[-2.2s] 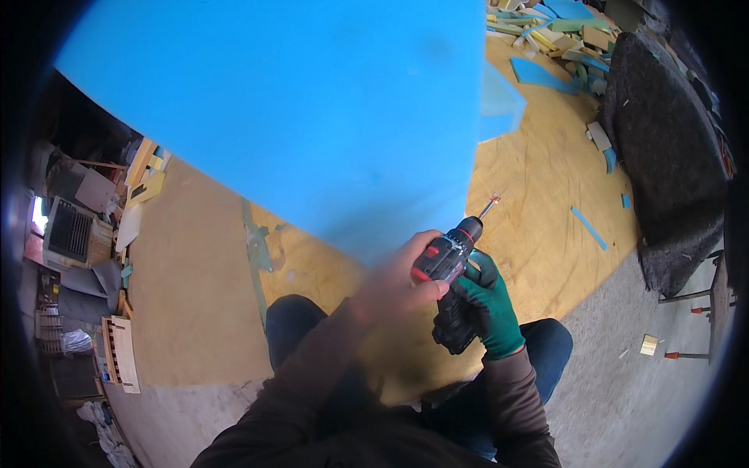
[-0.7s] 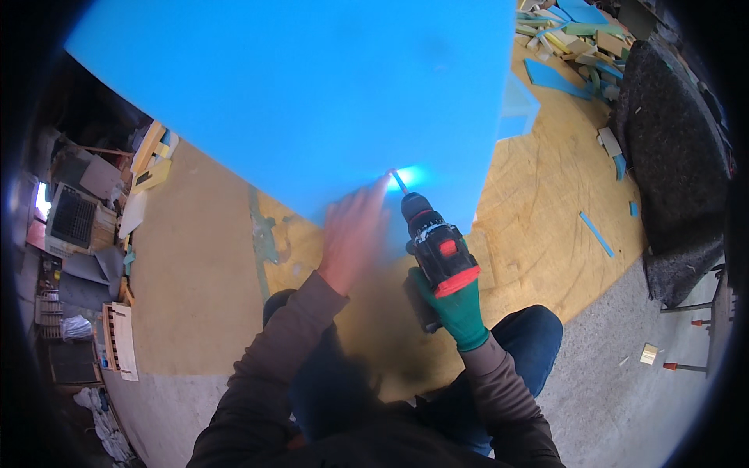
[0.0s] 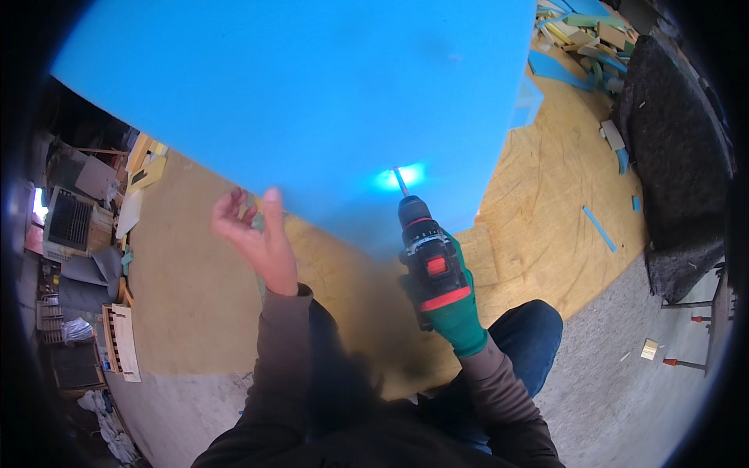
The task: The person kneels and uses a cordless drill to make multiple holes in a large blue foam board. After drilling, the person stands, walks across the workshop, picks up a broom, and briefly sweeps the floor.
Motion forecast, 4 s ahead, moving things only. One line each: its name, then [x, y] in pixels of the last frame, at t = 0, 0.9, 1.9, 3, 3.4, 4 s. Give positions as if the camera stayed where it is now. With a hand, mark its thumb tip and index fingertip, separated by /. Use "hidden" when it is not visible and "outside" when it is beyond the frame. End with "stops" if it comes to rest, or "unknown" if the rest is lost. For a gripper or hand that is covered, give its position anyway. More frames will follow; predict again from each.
black and red cordless drill: [431, 264] [421, 265] [423, 262] [470, 257] [477, 254] [457, 285]
left hand: [266, 198]/[234, 193] [310, 195]/[286, 173] [366, 180]/[378, 154] [398, 208]/[388, 183] [396, 193]/[390, 183] [391, 193]/[393, 182]
right hand: [405, 283]/[422, 241] [407, 281]/[428, 231] [423, 274]/[437, 223] [460, 265]/[439, 250] [487, 245]/[455, 246] [455, 270]/[448, 246]

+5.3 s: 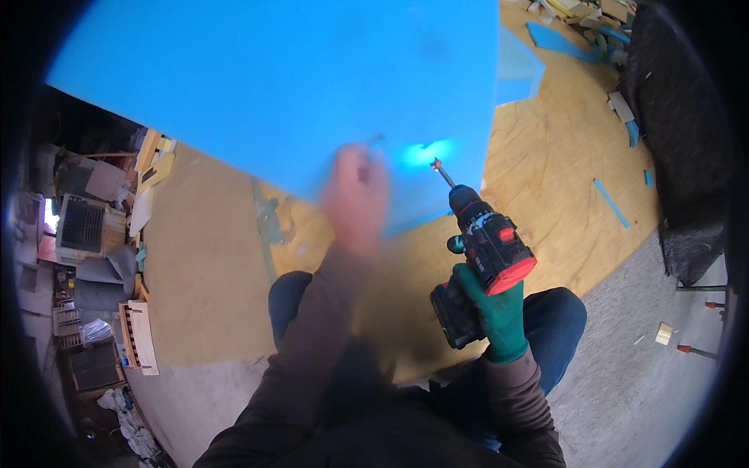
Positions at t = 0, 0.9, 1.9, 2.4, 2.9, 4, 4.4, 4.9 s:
black and red cordless drill: [485, 248] [466, 255] [447, 251] [435, 258] [468, 255] [460, 228] [460, 229] [452, 231]
left hand: [378, 158]/[365, 156] [373, 148]/[371, 135] [375, 162]/[371, 148] [383, 161]/[377, 144] [381, 153]/[373, 138] [385, 151]/[376, 129] [385, 151]/[378, 132] [279, 161]/[275, 150]
right hand: [459, 276]/[463, 242] [428, 277]/[430, 248] [466, 254]/[451, 233] [455, 272]/[449, 241] [447, 293]/[451, 251] [432, 242]/[432, 235] [428, 247]/[432, 234] [418, 248]/[407, 250]

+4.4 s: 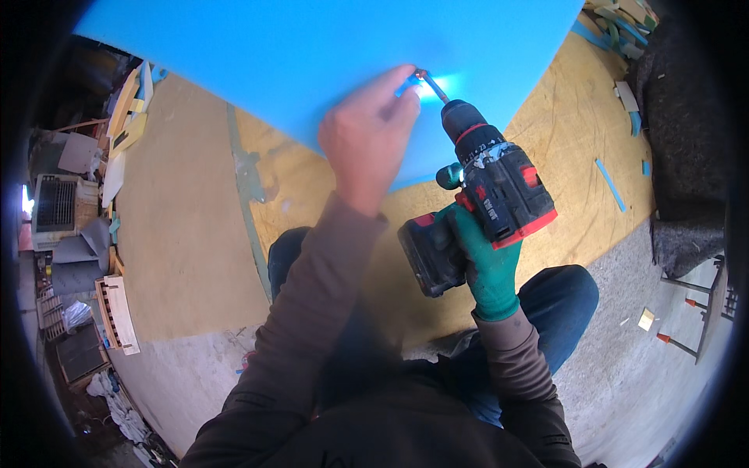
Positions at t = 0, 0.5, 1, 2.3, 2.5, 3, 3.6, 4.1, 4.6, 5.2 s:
black and red cordless drill: [491, 194] [487, 196] [460, 205] [460, 199] [458, 197] [460, 196] [463, 199] [457, 199] [456, 202] [463, 202]
left hand: [409, 96]/[401, 73] [279, 94]/[273, 82] [249, 78]/[246, 62] [252, 76]/[263, 62] [250, 76]/[261, 59] [252, 76]/[268, 63] [255, 75]/[271, 68] [252, 78]/[266, 63] [306, 76]/[272, 55] [308, 74]/[284, 57]
right hand: [455, 212]/[457, 197] [447, 213]/[432, 215] [425, 219]/[430, 196] [429, 216]/[430, 195] [424, 218]/[428, 194] [425, 218]/[432, 189] [430, 212]/[439, 188] [421, 218]/[426, 191] [420, 216]/[429, 190] [443, 208]/[443, 189]

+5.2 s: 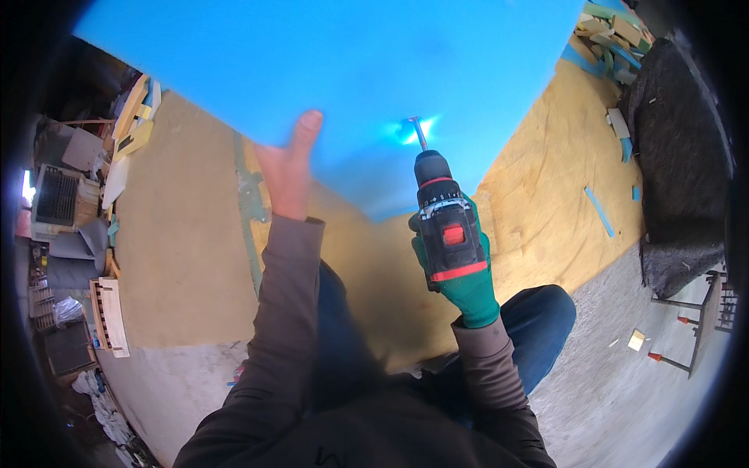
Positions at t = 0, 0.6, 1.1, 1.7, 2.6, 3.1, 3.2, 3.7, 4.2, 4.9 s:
black and red cordless drill: [447, 232] [459, 228] [463, 228] [456, 230] [452, 236] [451, 244] [448, 246] [448, 251] [448, 251] [456, 250]
left hand: [311, 112]/[290, 92] [315, 112]/[294, 92] [317, 111]/[298, 93] [315, 111]/[299, 93] [389, 167]/[396, 171] [400, 142]/[401, 151] [398, 142]/[399, 152] [396, 141]/[395, 156] [399, 143]/[398, 158] [400, 145]/[401, 152]
right hand: [428, 237]/[430, 219] [438, 239]/[438, 221] [439, 239]/[437, 224] [430, 237]/[430, 222] [424, 248]/[439, 209] [421, 255]/[439, 215] [419, 255]/[437, 217] [419, 258]/[427, 220] [427, 250]/[431, 220] [411, 261]/[419, 234]

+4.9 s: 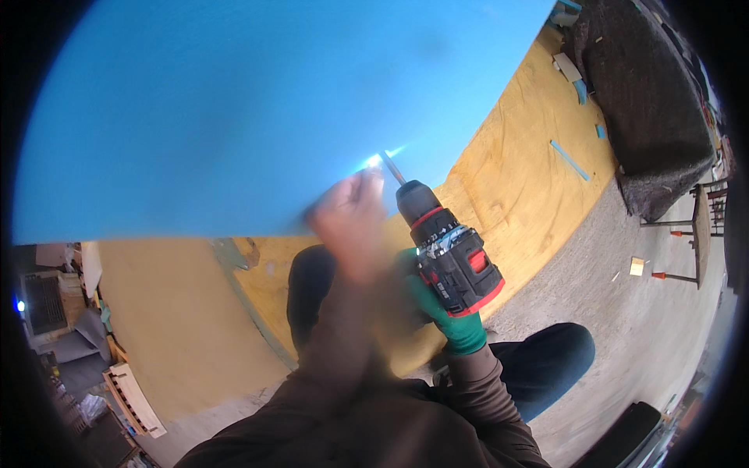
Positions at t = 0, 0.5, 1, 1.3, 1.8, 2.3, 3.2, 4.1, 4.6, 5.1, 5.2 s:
black and red cordless drill: [452, 260] [452, 250] [453, 250] [430, 262] [416, 262] [412, 261] [441, 251] [424, 259] [441, 248] [428, 253] [415, 260]
left hand: [366, 171]/[369, 177] [368, 170]/[369, 177] [374, 168]/[384, 181] [377, 165]/[385, 173] [378, 155]/[383, 181] [371, 154]/[377, 181] [370, 163]/[373, 182] [365, 152]/[376, 178] [378, 162]/[385, 187] [371, 160]/[374, 186] [368, 155]/[372, 185]
right hand: [412, 282]/[411, 255] [418, 275]/[415, 259] [418, 274]/[416, 259] [411, 282]/[414, 249] [398, 284]/[410, 236] [393, 290]/[399, 248] [409, 275]/[411, 248] [396, 291]/[420, 232] [411, 279]/[417, 247] [403, 286]/[405, 245] [399, 293]/[405, 245]

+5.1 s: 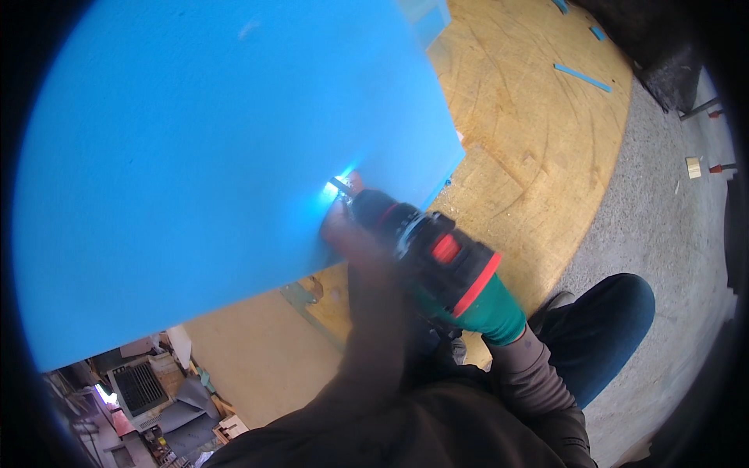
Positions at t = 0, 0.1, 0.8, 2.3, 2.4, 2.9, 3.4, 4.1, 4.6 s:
black and red cordless drill: [433, 253] [419, 265] [389, 288] [430, 241] [365, 231] [394, 223] [453, 249] [652, 257] [678, 245]
left hand: [353, 179]/[370, 200] [348, 176]/[369, 199] [348, 169]/[370, 195] [361, 181]/[375, 198] [363, 182]/[378, 201] [362, 181]/[378, 200] [355, 172]/[371, 185] [380, 177]/[393, 190] [448, 232]/[444, 223]
right hand: [419, 293]/[403, 254] [415, 301]/[399, 255] [400, 302]/[394, 240] [407, 277]/[398, 226] [392, 269]/[381, 213] [388, 259]/[378, 218] [437, 283]/[426, 258] [629, 280]/[633, 248] [655, 258]/[655, 247]

